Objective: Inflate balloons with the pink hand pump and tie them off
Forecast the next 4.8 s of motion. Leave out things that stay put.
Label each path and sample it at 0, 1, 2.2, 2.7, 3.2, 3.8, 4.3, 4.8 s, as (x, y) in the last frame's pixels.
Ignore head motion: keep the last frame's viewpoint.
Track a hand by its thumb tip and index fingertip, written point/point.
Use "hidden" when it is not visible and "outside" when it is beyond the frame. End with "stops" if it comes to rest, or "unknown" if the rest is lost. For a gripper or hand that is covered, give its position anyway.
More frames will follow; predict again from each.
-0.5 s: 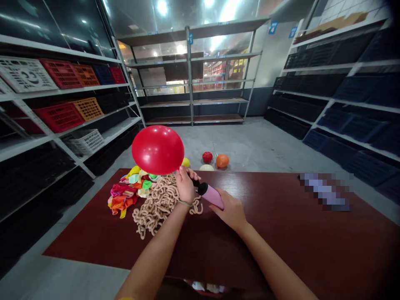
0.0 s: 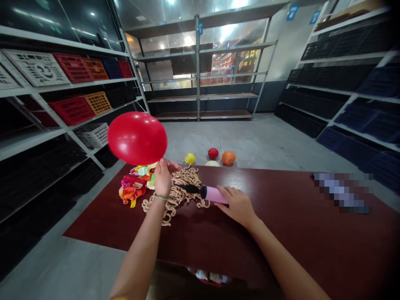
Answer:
red balloon: (138, 138) (207, 159) (203, 168) (217, 167) (226, 166) (220, 165) (213, 163) (200, 163)
left hand: (163, 158)/(169, 165) (200, 181)/(200, 187) (195, 181)/(193, 192) (196, 179)/(194, 189) (200, 180)/(199, 175) (199, 182)/(197, 181) (196, 184)/(192, 181) (178, 186)/(181, 191)
right hand: (218, 202)/(218, 187) (216, 203)/(213, 195) (197, 184)/(193, 179) (203, 178)/(198, 179) (212, 175)/(204, 174) (205, 177)/(200, 178) (199, 178)/(193, 180) (189, 181)/(181, 182)

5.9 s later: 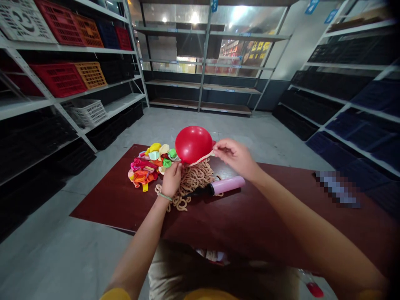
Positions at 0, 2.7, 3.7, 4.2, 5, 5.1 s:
red balloon: (194, 145) (234, 158) (233, 160) (239, 162) stops
beige hook-shaped clip: (201, 159) (233, 164) (235, 169) (241, 172) stops
left hand: (180, 164)/(183, 170) (222, 158)/(224, 167) (223, 171)/(229, 167) (238, 178)/(236, 180) (238, 181)/(234, 187) (240, 183)/(235, 185)
right hand: (214, 153)/(213, 152) (246, 161)/(240, 162) (247, 166)/(240, 163) (249, 164)/(242, 162) (250, 168)/(250, 167) (247, 170)/(249, 169)

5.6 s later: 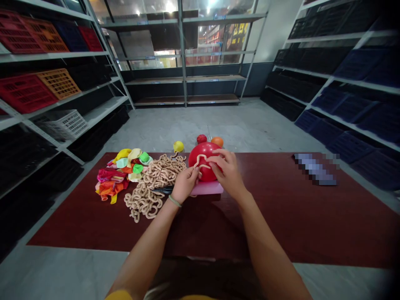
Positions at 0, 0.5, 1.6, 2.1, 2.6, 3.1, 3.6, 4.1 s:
red balloon: (205, 161) (203, 158) (196, 152) (200, 157) (199, 158) (201, 158) (200, 149) (195, 125)
beige hook-shaped clip: (201, 162) (192, 162) (192, 167) (191, 167) (190, 166) (186, 171) (186, 171) (200, 137)
left hand: (198, 167)/(200, 179) (195, 163)/(198, 172) (199, 172)/(197, 173) (195, 170)/(195, 169) (195, 170)/(196, 168) (188, 165)/(188, 165) (191, 165)/(190, 165) (201, 152)/(200, 138)
right hand: (212, 164)/(206, 160) (207, 167)/(203, 165) (203, 170)/(201, 170) (201, 169)/(200, 170) (201, 169)/(201, 170) (204, 169)/(203, 171) (204, 168)/(203, 163) (212, 163)/(210, 157)

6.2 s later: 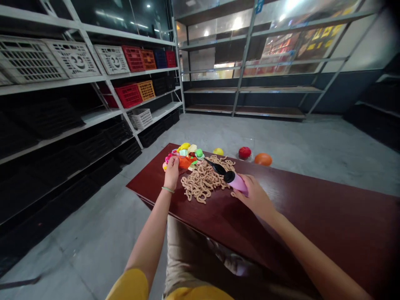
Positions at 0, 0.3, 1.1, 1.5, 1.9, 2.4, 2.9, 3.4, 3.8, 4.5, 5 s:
pink hand pump: (236, 182) (264, 185) (263, 186) (259, 187) (257, 187) (256, 186) (255, 187) (259, 182) (256, 183) stops
orange balloon: (184, 163) (220, 160) (225, 155) (217, 153) (215, 153) (219, 153) (223, 155) (229, 156) (225, 158) (203, 131) (222, 142)
left hand: (178, 158)/(180, 158) (212, 152)/(215, 155) (228, 160)/(228, 156) (223, 157)/(221, 152) (225, 157)/(218, 151) (232, 160)/(221, 153) (236, 163)/(226, 154) (236, 164)/(232, 164) (231, 157)/(237, 157) (209, 135)/(214, 141) (235, 151)/(236, 159)
right hand: (237, 189)/(236, 174) (263, 191)/(264, 175) (266, 194)/(268, 177) (263, 195)/(263, 179) (261, 194)/(261, 180) (259, 193)/(261, 179) (258, 195)/(260, 180) (260, 192)/(264, 177) (256, 193)/(260, 180) (254, 195)/(257, 185) (254, 194)/(259, 186)

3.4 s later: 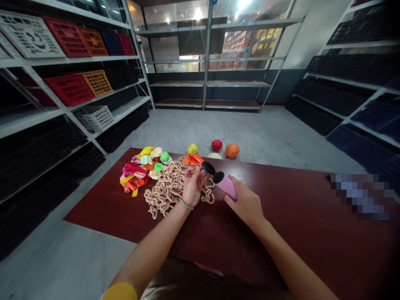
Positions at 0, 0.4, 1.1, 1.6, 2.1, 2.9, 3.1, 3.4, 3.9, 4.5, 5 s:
pink hand pump: (224, 183) (221, 186) (219, 186) (220, 187) (224, 186) (222, 184) (218, 186) (217, 188) (216, 187) (216, 187) (221, 185)
orange balloon: (193, 159) (188, 162) (157, 134) (180, 146) (185, 142) (175, 139) (170, 145) (144, 136) (140, 134) (153, 140) (171, 142)
left hand: (199, 168)/(197, 167) (193, 162)/(201, 160) (166, 138)/(173, 145) (195, 155)/(199, 163) (198, 151)/(202, 158) (191, 146)/(197, 155) (189, 150)/(195, 158) (164, 139)/(173, 146) (159, 137)/(168, 145) (175, 145)/(180, 151) (193, 148)/(197, 157)
right hand: (226, 192)/(229, 176) (223, 194)/(225, 180) (222, 196)/(224, 184) (222, 196)/(225, 185) (222, 194)/(227, 183) (221, 194)/(226, 183) (220, 196)/(224, 185) (219, 196)/(222, 185) (218, 197)/(221, 185) (219, 196)/(222, 185) (222, 193)/(226, 184)

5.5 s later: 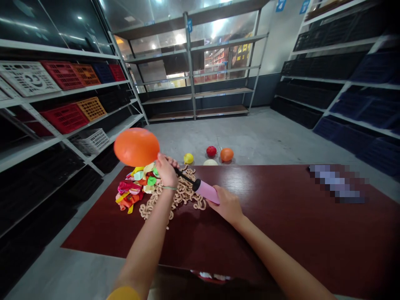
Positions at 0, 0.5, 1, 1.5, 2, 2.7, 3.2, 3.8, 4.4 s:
pink hand pump: (206, 191) (212, 188) (207, 191) (210, 190) (210, 190) (214, 189) (212, 188) stops
orange balloon: (136, 148) (165, 155) (149, 146) (165, 152) (147, 142) (153, 155) (125, 158) (119, 163) (136, 155)
left hand: (159, 152)/(166, 158) (190, 161)/(192, 164) (172, 156)/(176, 161) (187, 163)/(189, 169) (175, 155)/(176, 160) (180, 167)/(181, 171) (160, 159)/(161, 161) (156, 158)/(157, 162) (166, 162)/(167, 165)
right hand: (210, 199)/(213, 189) (214, 196)/(218, 186) (210, 200)/(214, 189) (211, 199)/(215, 188) (212, 197)/(216, 187) (218, 196)/(220, 185) (215, 196)/(218, 185) stops

